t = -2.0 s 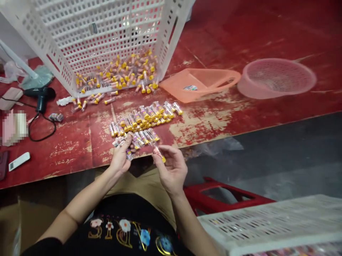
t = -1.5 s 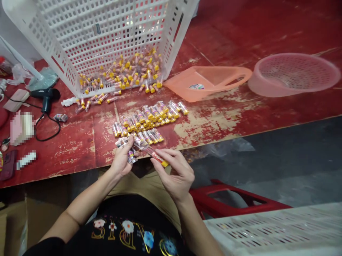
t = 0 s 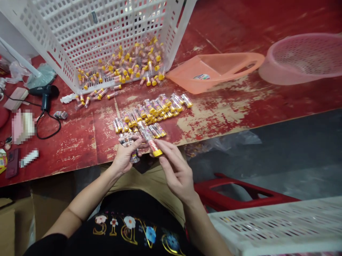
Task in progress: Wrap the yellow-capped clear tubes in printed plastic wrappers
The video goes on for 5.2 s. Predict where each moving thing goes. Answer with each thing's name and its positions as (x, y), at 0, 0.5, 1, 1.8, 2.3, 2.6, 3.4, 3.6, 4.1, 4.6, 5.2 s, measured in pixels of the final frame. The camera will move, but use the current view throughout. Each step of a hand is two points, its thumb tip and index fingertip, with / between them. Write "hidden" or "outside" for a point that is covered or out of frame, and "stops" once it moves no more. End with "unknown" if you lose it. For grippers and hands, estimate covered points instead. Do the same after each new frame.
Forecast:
bunch of printed plastic wrappers: (130, 147) (133, 147) (135, 149) (138, 147) (128, 145) (117, 149) (110, 152) (111, 152) (110, 151) (102, 156) (111, 147)
yellow-capped clear tube: (150, 140) (151, 144) (152, 144) (153, 144) (175, 129) (170, 128) (165, 129) (165, 129) (163, 128) stops
left hand: (144, 141)/(137, 138) (150, 143)/(143, 136) (153, 147)/(141, 128) (155, 146)/(144, 129) (138, 138)/(135, 131) (125, 142)/(123, 136) (116, 142)/(115, 138) (116, 142)/(115, 139) (116, 143)/(116, 140) (103, 143)/(105, 142) (105, 135)/(111, 136)
right hand: (159, 159)/(155, 143) (157, 152)/(156, 145) (159, 151)/(159, 147) (162, 149)/(162, 147) (180, 135)/(182, 132) (176, 131)/(175, 130) (163, 128)/(165, 125) (164, 129)/(164, 121) (169, 119)/(170, 116) (151, 138)/(151, 138) (118, 138)/(118, 138)

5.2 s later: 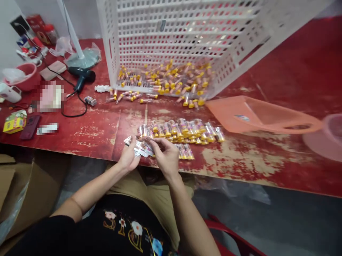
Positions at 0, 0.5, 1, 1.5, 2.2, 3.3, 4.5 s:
bunch of printed plastic wrappers: (137, 146) (124, 127) (116, 124) (139, 142) (166, 157) (170, 160) (167, 165)
yellow-capped clear tube: (146, 101) (146, 101) (145, 113) (174, 147) (191, 167) (190, 162) (212, 154)
left hand: (137, 132)/(141, 135) (131, 118)/(128, 124) (120, 118)/(120, 122) (153, 135)/(143, 142) (184, 148)/(172, 154) (193, 160)/(175, 166) (182, 149)/(176, 148)
right hand: (150, 141)/(148, 140) (134, 116)/(132, 121) (131, 111)/(133, 112) (168, 139)/(165, 142) (190, 174)/(199, 162) (190, 170)/(195, 164) (212, 162)/(212, 157)

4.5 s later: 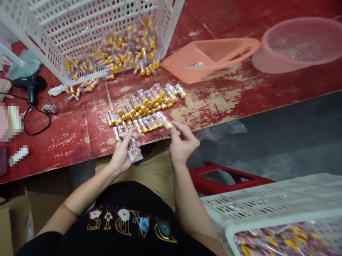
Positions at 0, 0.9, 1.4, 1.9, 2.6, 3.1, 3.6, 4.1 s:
bunch of printed plastic wrappers: (131, 148) (87, 126) (99, 125) (113, 123) (139, 134) (138, 132) (144, 122) (150, 127)
yellow-capped clear tube: (165, 121) (156, 114) hidden hidden hidden hidden hidden hidden
yellow-capped clear tube: hidden hidden hidden (137, 120) (169, 134) (172, 131) (195, 123) hidden
left hand: (135, 129)/(136, 128) (91, 121)/(88, 120) unknown
right hand: (170, 127)/(169, 122) (89, 103)/(92, 106) (82, 77)/(83, 80) (123, 115)/(126, 110) (159, 126)/(159, 122) (158, 127)/(157, 122) (206, 120)/(188, 114) unknown

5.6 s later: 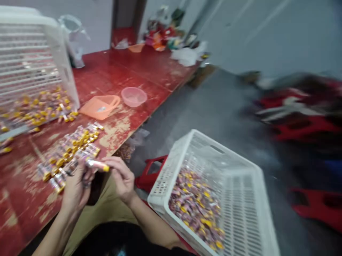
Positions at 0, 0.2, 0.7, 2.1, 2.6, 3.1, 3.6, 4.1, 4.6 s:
bunch of printed plastic wrappers: (75, 169) (89, 160) (81, 171) (62, 185) (18, 197) (42, 191) (53, 183) (64, 184) (70, 184)
yellow-capped clear tube: (97, 165) (105, 159) (97, 164) (96, 152) hidden hidden hidden hidden hidden
yellow-capped clear tube: hidden hidden hidden hidden (48, 128) (81, 168) (96, 164) (88, 176) (83, 175)
left hand: (92, 158)/(87, 165) (99, 157)/(92, 163) (97, 162)/(93, 171) (67, 174)/(64, 169) (28, 184)/(23, 182) (54, 179)/(47, 174) (64, 170)/(59, 167) (72, 170)/(69, 164) (82, 176)/(72, 165)

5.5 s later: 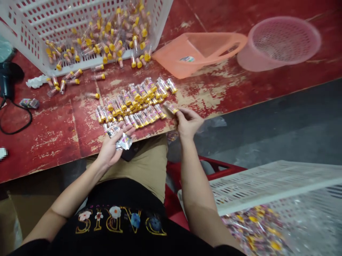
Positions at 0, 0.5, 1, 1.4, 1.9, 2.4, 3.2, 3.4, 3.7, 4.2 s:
bunch of printed plastic wrappers: (119, 136) (86, 136) (87, 133) (95, 130) (108, 132) (112, 135) (118, 137) (120, 136) (122, 134) (108, 138)
yellow-capped clear tube: (94, 95) (88, 96) (99, 135) (128, 144) (133, 148) (125, 143) (132, 137) (134, 136) (144, 129) (168, 102)
left hand: (125, 128)/(122, 120) (93, 129)/(91, 127) (96, 125)/(93, 122) (108, 119)/(102, 114) (121, 126)/(114, 117) (130, 134)/(122, 121) (138, 136)/(127, 117) (140, 135)/(131, 118) (136, 128)/(131, 117) (112, 126)/(113, 124)
right hand: (177, 111)/(177, 109) (93, 93)/(90, 92) (100, 130)/(106, 129) (132, 130)/(131, 121) (135, 144)/(136, 133) (137, 151)/(135, 137) (142, 143)/(141, 137) (144, 142)/(143, 136) (156, 132)/(156, 126) (158, 96)/(156, 88)

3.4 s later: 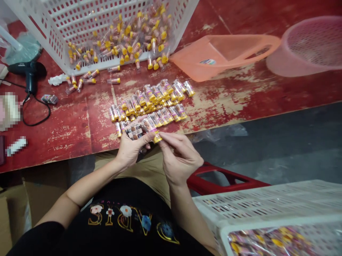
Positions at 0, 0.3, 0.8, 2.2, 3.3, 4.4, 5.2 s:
bunch of printed plastic wrappers: (135, 132) (137, 131) (121, 134) (125, 132) (128, 127) (140, 131) (119, 131)
yellow-capped clear tube: (153, 132) (161, 127) (187, 103) (192, 107) (192, 107) (192, 107) hidden
yellow-capped clear tube: (114, 81) (114, 81) (114, 81) (159, 134) (156, 138) (158, 130) (188, 106)
left hand: (157, 132)/(147, 116) (154, 125)/(147, 115) (127, 123)/(128, 121) (141, 125)/(132, 131) (150, 124)/(138, 126) (162, 132)/(153, 127) (124, 122)/(123, 116)
right hand: (160, 140)/(161, 133) (173, 132)/(174, 126) (176, 97)/(175, 89) (146, 128)/(148, 126) (156, 142)/(156, 128) (166, 138)/(166, 132) (171, 68)/(166, 69)

